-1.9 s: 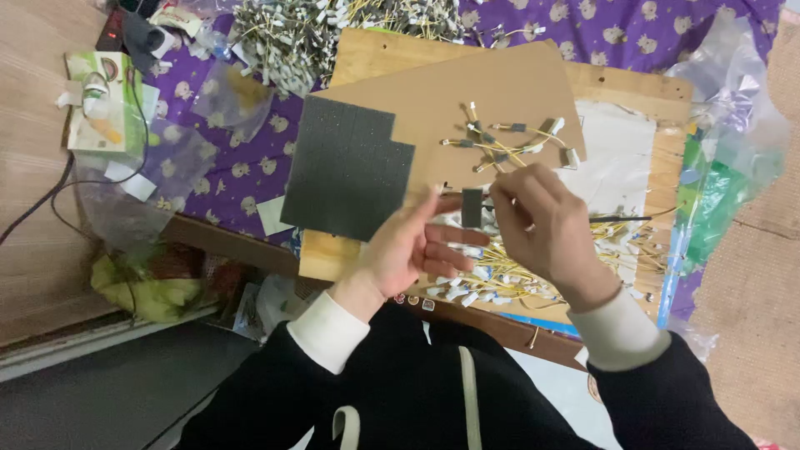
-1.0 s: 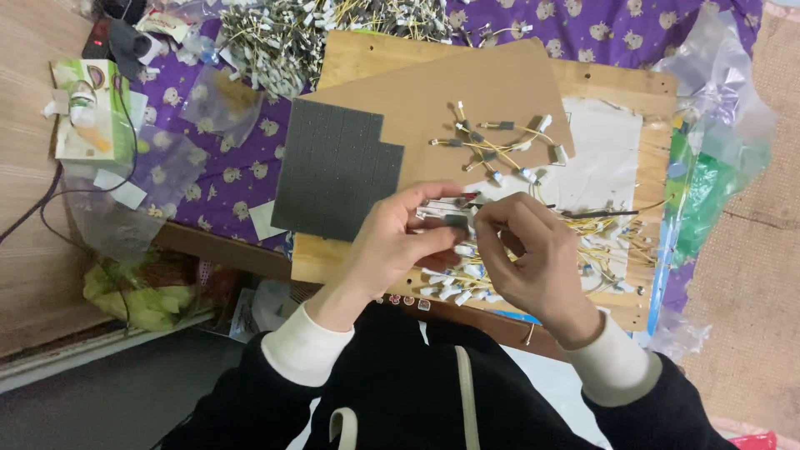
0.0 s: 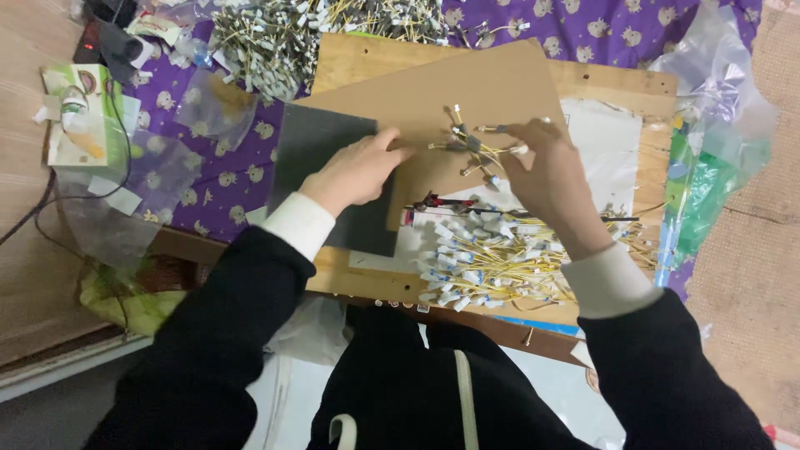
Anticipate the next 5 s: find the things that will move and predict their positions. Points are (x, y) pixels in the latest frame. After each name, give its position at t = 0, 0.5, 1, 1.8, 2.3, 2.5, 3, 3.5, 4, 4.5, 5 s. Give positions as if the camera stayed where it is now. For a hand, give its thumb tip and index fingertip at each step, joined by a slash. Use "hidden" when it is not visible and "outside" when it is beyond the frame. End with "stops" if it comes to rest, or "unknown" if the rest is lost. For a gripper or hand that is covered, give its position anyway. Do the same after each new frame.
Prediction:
yellow cable with white connectors: (490, 153) (475, 170) stops
small gray foam strip: (474, 146) (459, 169) stops
yellow cable with white connectors: hidden hidden hidden (467, 246) (471, 243) (480, 201) (465, 200) (465, 201) (467, 201) (472, 217) (473, 236)
small gray foam strip: hidden (380, 174) (364, 158) (362, 161) (352, 165) (364, 159) (414, 211) (447, 208) (453, 208) (458, 227) (458, 235)
left hand: (373, 184)/(406, 158) (378, 186)/(376, 166) (378, 161)/(349, 157) (370, 166)/(352, 166) (360, 171)/(348, 167) (372, 171)/(358, 169) (419, 227)/(409, 224) (456, 216)/(441, 222) (452, 216)/(444, 234) (460, 242)/(467, 204) (464, 255)/(468, 190)
right hand: (505, 153)/(505, 130) (481, 256)/(487, 257) (469, 250)/(476, 231) (456, 250)/(459, 240) (465, 252)/(457, 246) (479, 220)/(490, 178) (460, 204)/(454, 194) (463, 208)/(457, 196) (465, 201)/(464, 197) (486, 220)/(480, 221) (479, 244)/(480, 244)

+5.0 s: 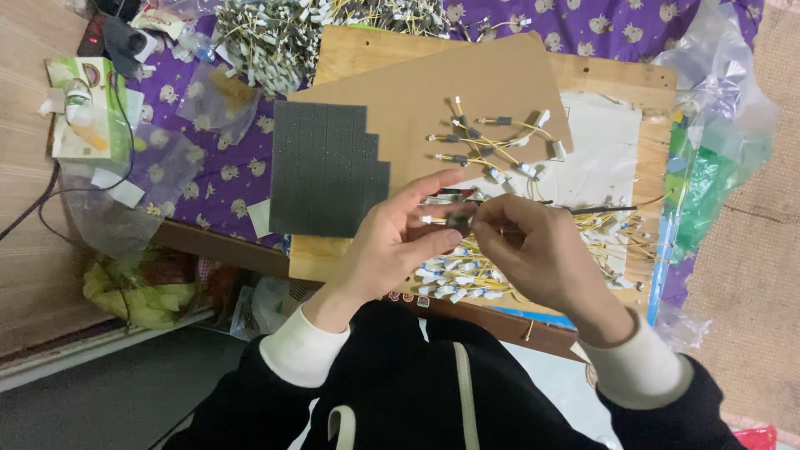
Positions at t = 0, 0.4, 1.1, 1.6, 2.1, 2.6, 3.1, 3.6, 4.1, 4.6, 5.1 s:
yellow cable with white connectors: (472, 224) (457, 213) (474, 161) stops
small gray foam strip: (458, 221) (458, 196) (458, 159) stops
yellow cable with white connectors: hidden hidden hidden (489, 204) (473, 190) (449, 187) (450, 173) (442, 183) (447, 191) (463, 191) (463, 190)
small gray foam strip: hidden hidden hidden hidden (386, 159) (395, 187) (436, 217) (441, 215) (442, 211) (449, 200) (452, 199)
left hand: (463, 240)/(467, 176) (455, 207)/(466, 195) (370, 172)/(372, 160) (368, 174)/(357, 156) (387, 179)/(370, 139) (397, 197)/(393, 187) (439, 229)/(434, 221) (443, 224)/(439, 220) (443, 219)/(439, 217) (451, 199)/(447, 206) (451, 192)/(443, 204)
right hand: (479, 231)/(479, 231) (462, 217)/(456, 234) (496, 221)/(498, 214) (490, 206)/(484, 198) (476, 193)/(472, 192) (453, 186)/(446, 183) (454, 174)/(445, 166) (447, 182)/(442, 175) (448, 190)/(442, 186) (468, 196)/(463, 186) (469, 191)/(465, 191)

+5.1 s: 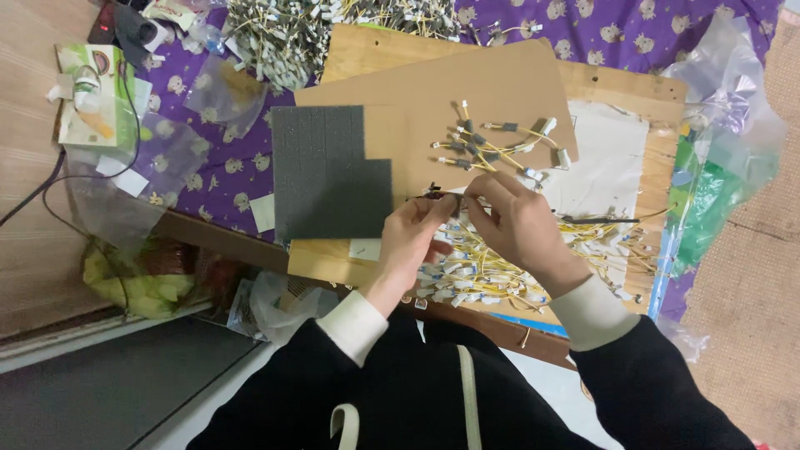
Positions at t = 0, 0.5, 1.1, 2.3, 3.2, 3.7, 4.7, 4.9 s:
yellow cable with white connectors: (466, 196) (472, 214) (474, 227) (480, 145) stops
small gray foam strip: (455, 205) (459, 228) (458, 225) (466, 137) stops
yellow cable with white connectors: hidden hidden hidden (496, 243) (461, 196) (470, 198) (469, 211) (469, 215)
small gray foam strip: hidden hidden hidden (379, 186) (389, 176) (453, 204) (456, 225) (454, 214)
left hand: (455, 199)/(446, 209) (451, 214)/(466, 205) (460, 245)/(465, 179) (382, 196)/(370, 178) (389, 191)/(379, 182) (455, 213)/(444, 219) (457, 231)/(469, 200) (459, 227)/(455, 178)
right hand: (473, 198)/(469, 198) (474, 213)/(469, 216) (477, 238)/(477, 238) (489, 251)/(493, 252) (456, 197)/(456, 197) (470, 207)/(468, 194) (478, 216)/(472, 214) (477, 216)/(472, 214)

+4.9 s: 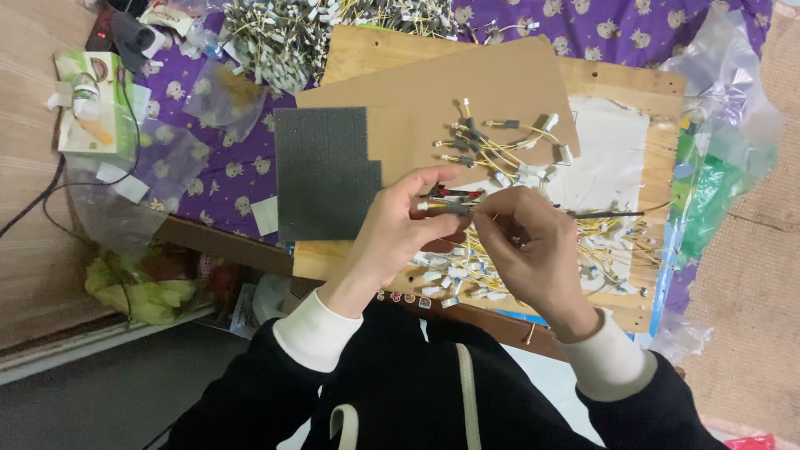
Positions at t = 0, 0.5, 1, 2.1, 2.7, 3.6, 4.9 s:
yellow cable with white connectors: (472, 211) (468, 218) (472, 220) (440, 117) stops
small gray foam strip: (458, 210) (453, 213) (456, 220) (422, 133) stops
yellow cable with white connectors: hidden hidden hidden (471, 227) (475, 226) (490, 215) (474, 195)
small gray foam strip: hidden hidden hidden hidden (375, 206) (377, 167) (454, 200)
left hand: (462, 223)/(457, 175) (456, 226)/(455, 220) (444, 201)/(464, 176) (377, 212)/(392, 191) (378, 219)/(381, 194) (379, 187)/(364, 175) (453, 212)/(443, 215)
right hand: (480, 211)/(476, 210) (474, 217)/(472, 214) (480, 220)/(476, 226) (460, 232)/(465, 231) (473, 237)/(473, 231) (504, 229)/(491, 218) (476, 206)/(463, 171)

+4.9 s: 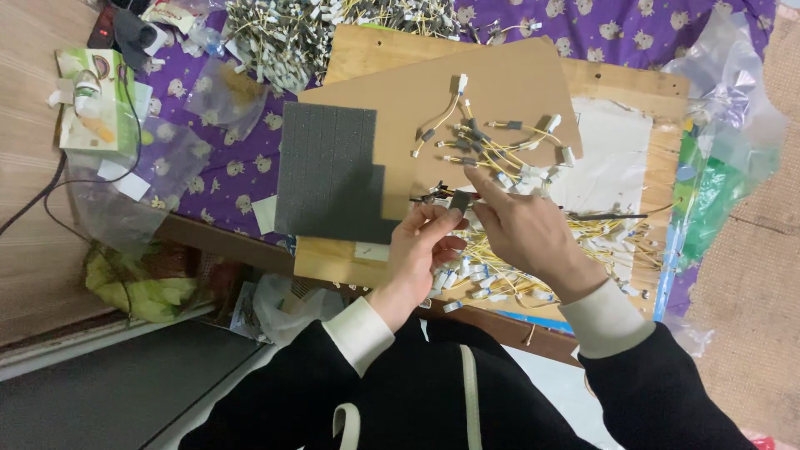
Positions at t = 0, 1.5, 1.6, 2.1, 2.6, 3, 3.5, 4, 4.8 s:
yellow cable with white connectors: (479, 198) (473, 195) (471, 196) (475, 188) (485, 207) (491, 211) (505, 149) (539, 131) (539, 131)
small gray foam strip: (459, 202) (459, 200) (460, 201) (459, 192) (470, 221) (475, 210) (487, 142) (521, 129) (521, 129)
yellow cable with white connectors: hidden hidden hidden hidden hidden hidden hidden (459, 215) (467, 196)
left hand: (458, 214)/(448, 217) (461, 202)/(448, 211) (462, 191)/(450, 205) (441, 185)/(479, 215) (467, 218)/(478, 197) (465, 216)/(471, 175) (388, 140)/(400, 130) (369, 200)/(380, 179) (409, 210)/(396, 198)
right hand: (481, 208)/(468, 173) (478, 205)/(476, 192) (479, 209)/(476, 191) (479, 192)/(479, 186) (493, 209)/(485, 210) (494, 216)/(492, 216) (504, 156)/(505, 148) (459, 227)/(463, 232) (468, 200)/(464, 198)

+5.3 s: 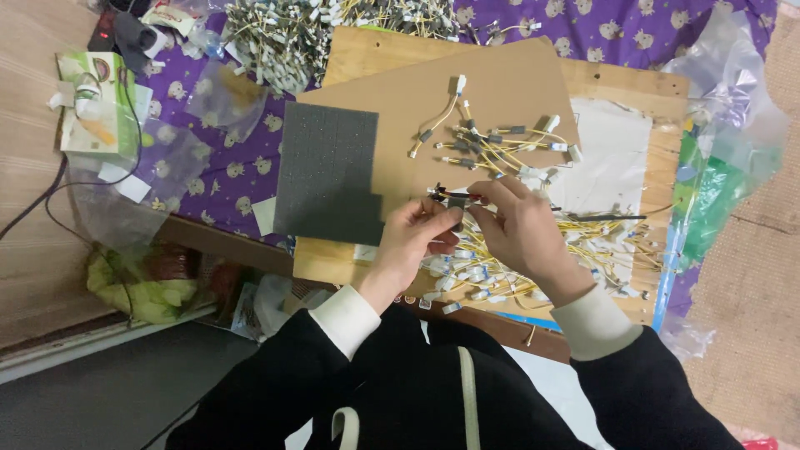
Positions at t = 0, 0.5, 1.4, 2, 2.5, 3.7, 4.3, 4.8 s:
yellow cable with white connectors: (474, 196) (474, 192) (490, 205) (495, 208) (505, 146) stops
small gray foam strip: (455, 206) (460, 202) (476, 201) (478, 208) (488, 147) hidden hidden hidden
small gray foam strip: hidden hidden hidden hidden hidden (375, 135) (456, 203) (455, 205)
left hand: (460, 212)/(448, 218) (455, 218)/(451, 228) (473, 210)/(472, 183) (482, 226)/(486, 172) (376, 133)/(388, 116) (377, 151)/(365, 145) (455, 211)/(448, 216) (462, 197)/(448, 207)
right hand: (476, 208)/(470, 193) (477, 194)/(472, 192) (497, 208)/(496, 203) (492, 216)/(492, 218) (510, 151)/(504, 141) (463, 193)/(458, 184) (474, 202)/(467, 189) (480, 207)/(471, 194)

